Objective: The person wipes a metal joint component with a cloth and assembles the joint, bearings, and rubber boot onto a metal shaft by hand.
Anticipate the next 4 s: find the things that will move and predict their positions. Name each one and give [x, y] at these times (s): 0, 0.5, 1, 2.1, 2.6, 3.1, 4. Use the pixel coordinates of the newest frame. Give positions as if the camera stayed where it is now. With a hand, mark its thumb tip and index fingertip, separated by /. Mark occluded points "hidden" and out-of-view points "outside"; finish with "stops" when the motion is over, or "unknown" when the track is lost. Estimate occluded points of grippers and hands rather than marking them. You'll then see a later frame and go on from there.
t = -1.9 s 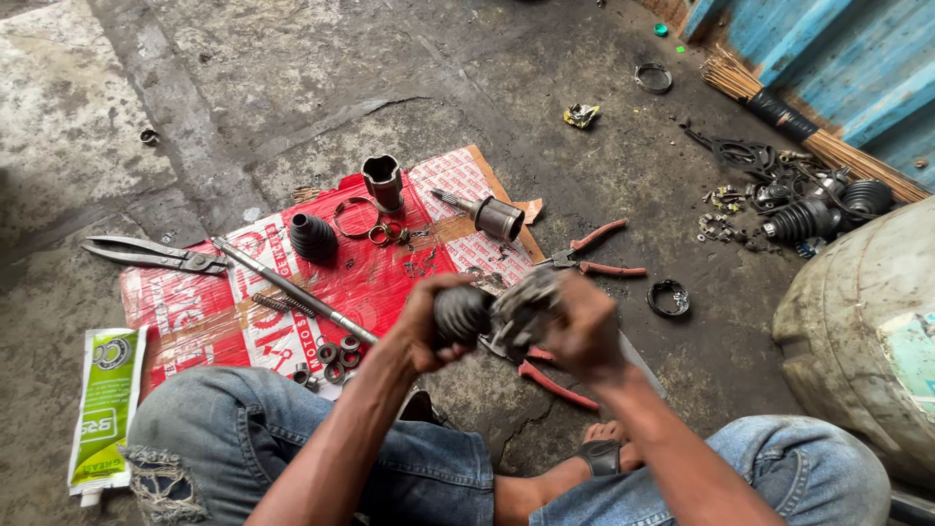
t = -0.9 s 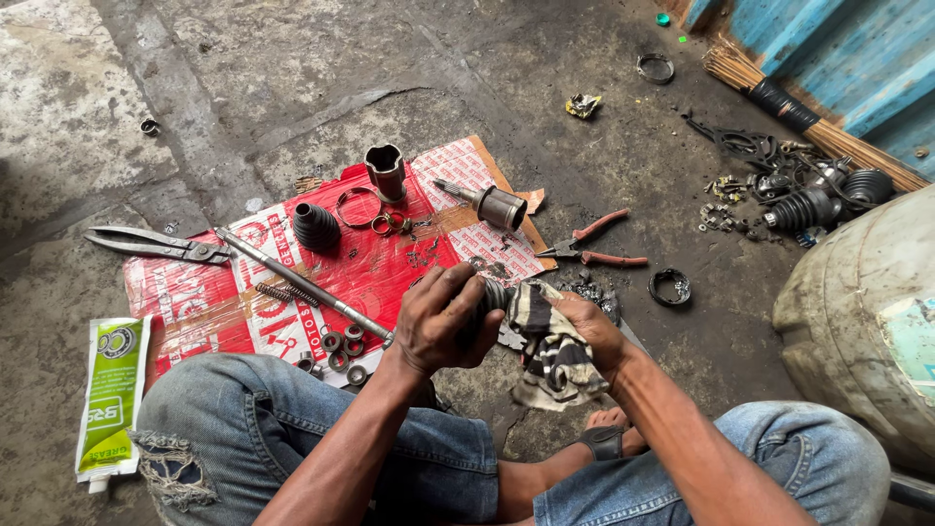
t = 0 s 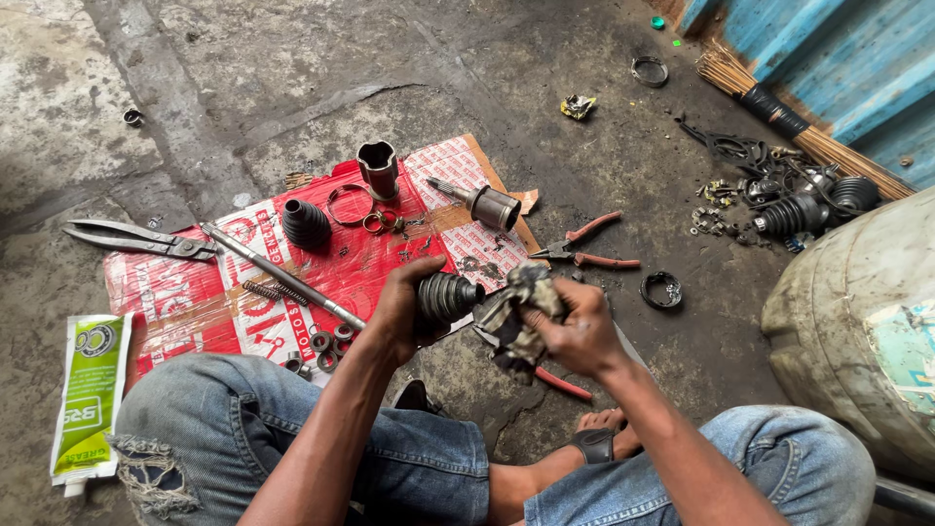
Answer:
black ribbed rubber boot: [447, 298] [471, 305] [482, 313] [462, 303] [483, 303] [462, 294] hidden
greasy striped cloth rag: [520, 316] [488, 324] [512, 368] [552, 293] [510, 331] [489, 298] [487, 313]
left hand: [441, 255]/[451, 284] [468, 272]/[472, 290] [506, 314]/[490, 301] [454, 266]/[469, 289] [497, 286]/[493, 293] [469, 268]/[460, 284] [474, 256]/[461, 274]
right hand: [527, 311]/[531, 312] [488, 318]/[498, 298] [508, 295]/[489, 310] [541, 282]/[549, 246] [503, 286]/[499, 299] [465, 322]/[490, 257] [504, 267]/[486, 253]

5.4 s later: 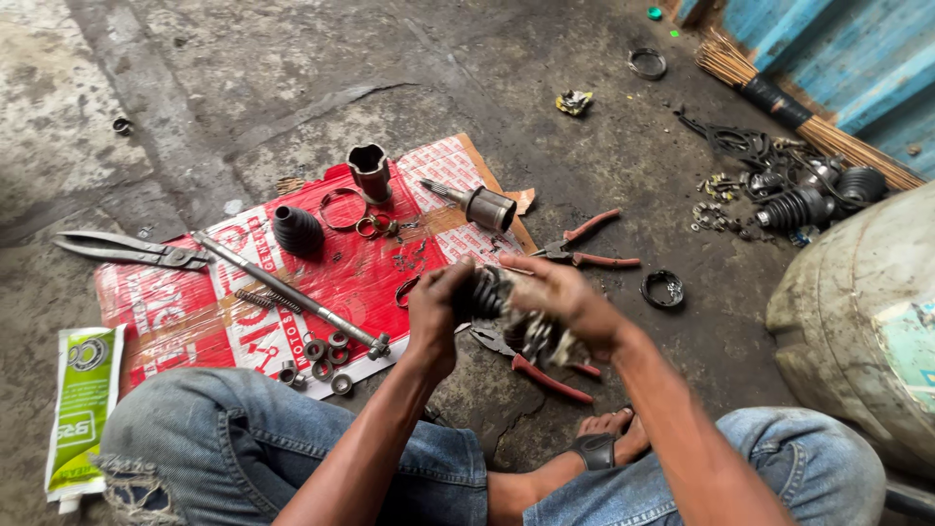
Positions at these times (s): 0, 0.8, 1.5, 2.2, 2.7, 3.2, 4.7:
black ribbed rubber boot: [476, 294] [469, 285] [485, 297] [472, 295] [509, 319] [494, 289] [498, 308]
greasy striped cloth rag: [538, 321] [514, 292] [515, 346] [520, 306] [507, 278] [512, 254] [556, 281]
left hand: [463, 264]/[465, 273] [496, 274]/[484, 268] [509, 290]/[506, 285] [444, 258]/[475, 263] [499, 286]/[510, 296] [458, 263]/[494, 278] [512, 355]/[506, 292]
right hand: [516, 300]/[494, 271] [512, 288]/[485, 282] [533, 270]/[500, 280] [545, 256]/[509, 281] [533, 258]/[500, 277] [531, 257]/[506, 262] [575, 239]/[548, 253]

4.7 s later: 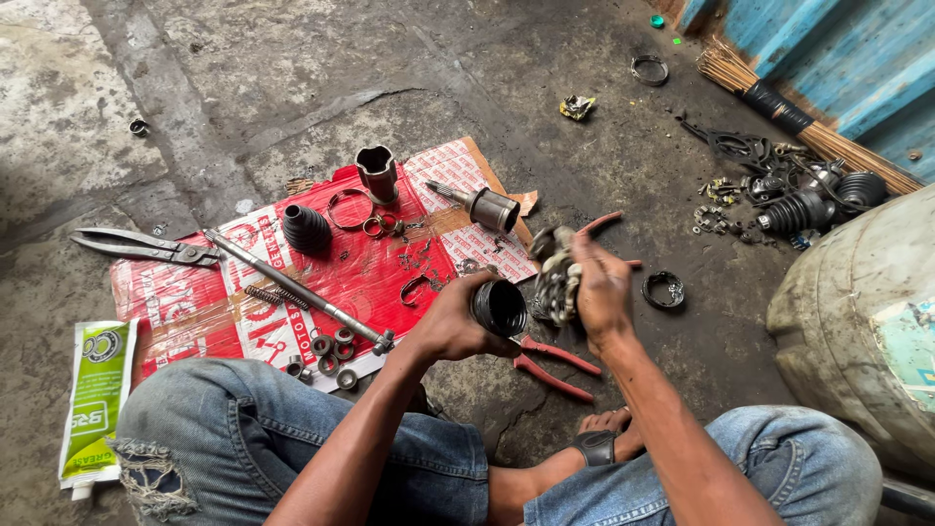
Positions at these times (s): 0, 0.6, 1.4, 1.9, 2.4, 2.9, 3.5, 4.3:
black ribbed rubber boot: [498, 307] [493, 294] [468, 273] [475, 284] [495, 309] [517, 296] [509, 302] [511, 274]
greasy striped cloth rag: [555, 281] [508, 305] [546, 290] [566, 284] [491, 345] [489, 338] [498, 347] [500, 327]
left hand: [512, 352]/[506, 292] [484, 344]/[499, 300] [490, 280]/[477, 243] [503, 322]/[489, 251] [486, 335]/[513, 288] [502, 329]/[528, 259] [506, 291]/[504, 267] [513, 244]/[508, 233]
right hand: [574, 240]/[547, 253] [529, 334]/[521, 317] [565, 286]/[535, 272] [584, 319]/[568, 287] [510, 355]/[509, 340] [513, 335]/[501, 309] [520, 351]/[502, 325] [525, 319]/[522, 310]

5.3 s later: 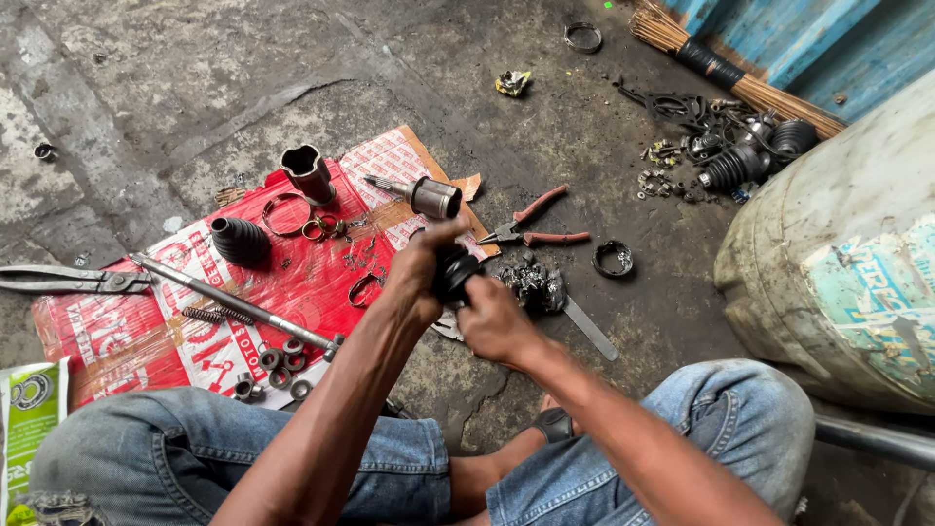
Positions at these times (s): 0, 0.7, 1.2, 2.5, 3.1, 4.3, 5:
black ribbed rubber boot: [453, 273] [397, 289] [437, 304] [405, 293] [405, 289] [373, 300] [396, 326]
greasy striped cloth rag: [449, 321] [473, 305] hidden [476, 306] [485, 297] [429, 333] [427, 341]
left hand: [465, 220]/[463, 238] [365, 255]/[400, 259] [421, 274]/[426, 282] [428, 298]/[409, 257] [414, 296]/[405, 255] [374, 327]/[373, 268] [398, 351]/[400, 296]
right hand: [461, 308]/[460, 298] [492, 338]/[463, 285] [457, 334]/[451, 328] [474, 297]/[468, 298] [484, 302]/[483, 274] [469, 326]/[460, 295] [443, 329]/[438, 295]

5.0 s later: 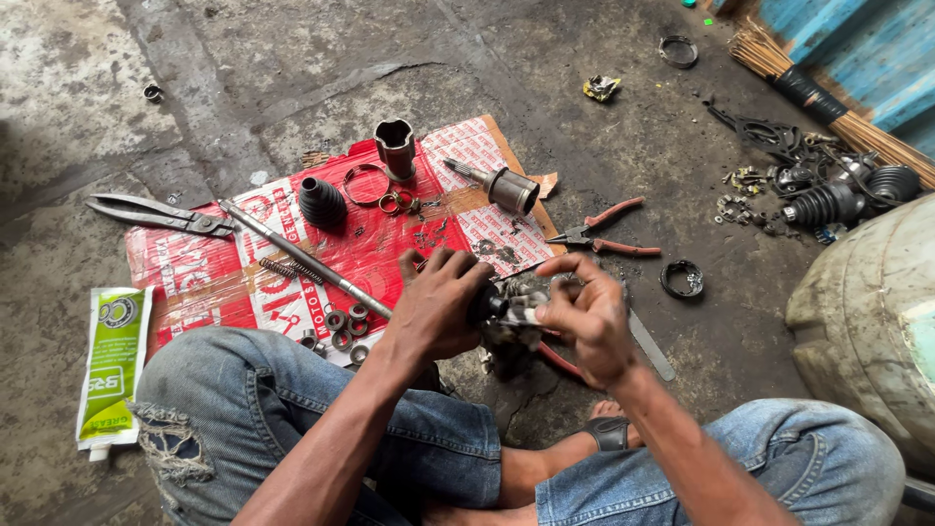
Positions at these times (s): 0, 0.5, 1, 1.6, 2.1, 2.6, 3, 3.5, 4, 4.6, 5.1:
black ribbed rubber boot: [482, 302] [513, 308] [511, 289] [534, 277] [470, 243] [468, 272] [473, 281] [540, 316] [510, 284] [481, 252] [458, 243]
greasy striped cloth rag: [519, 321] [532, 327] [511, 350] [507, 342] [506, 328] [514, 339] [527, 347] [519, 356] [512, 364] [504, 327] [511, 346]
left hand: [479, 327]/[491, 274] [502, 323]/[515, 293] [483, 266]/[478, 269] [485, 264]/[500, 243] [407, 247]/[428, 213] [491, 310]/[476, 246] [497, 317]/[485, 258] [519, 382]/[540, 308] [530, 329]/[557, 266] [478, 280]/[467, 227] [473, 271]/[450, 218]
right hand: [538, 312]/[536, 278] [501, 369]/[511, 365] [532, 317]/[521, 332] [612, 257]/[570, 297] [579, 260]/[557, 279] [577, 282]/[561, 299] [593, 288]/[568, 302] [494, 417]/[539, 387] [544, 305]/[543, 334] [533, 311]/[526, 290] [532, 347]/[531, 326]

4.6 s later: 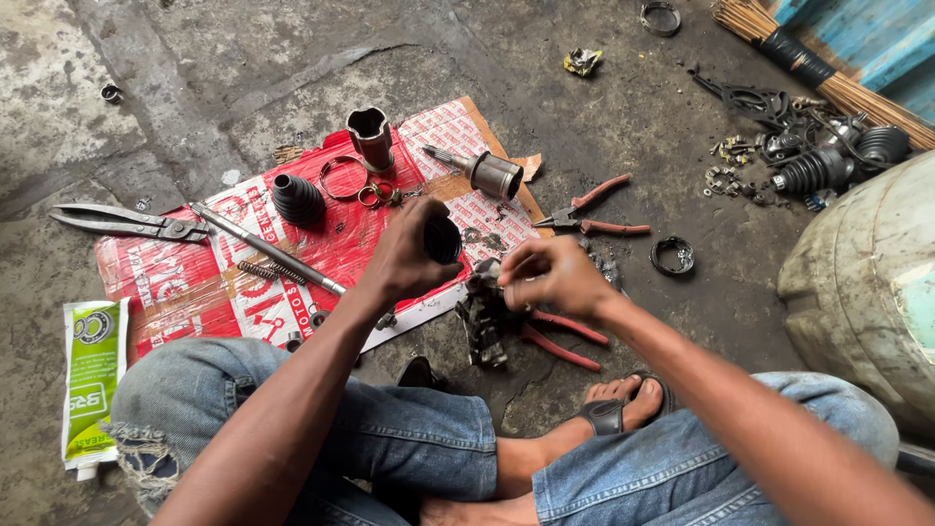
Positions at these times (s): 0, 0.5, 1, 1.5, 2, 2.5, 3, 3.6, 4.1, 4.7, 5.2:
black ribbed rubber boot: [441, 240] [417, 231] [446, 240] [374, 207] [379, 219] [390, 222] [415, 187] [415, 187] [403, 194] [479, 185] [473, 217]
greasy striped cloth rag: [486, 314] [496, 332] [490, 322] [503, 315] [509, 332] [511, 335] [507, 314] [518, 303] [523, 311] [522, 309] [547, 265]
left hand: [459, 267]/[444, 214] [453, 259]/[426, 207] [482, 282]/[459, 225] [405, 241]/[353, 194] [369, 257]/[369, 207] [391, 271]/[360, 196] [454, 231]/[437, 206] [512, 244]/[527, 287] [416, 211]/[389, 177] [497, 198]/[433, 159] [429, 218]/[430, 222]
right hand: [515, 295]/[507, 274] [517, 332]/[515, 311] [518, 330]/[494, 310] [522, 321]/[505, 295] [513, 336]/[507, 305] [514, 339]/[509, 308] [503, 303]/[506, 292] [518, 313]/[511, 264] [547, 305]/[518, 278] [539, 309]/[515, 285] [566, 272]/[540, 230]

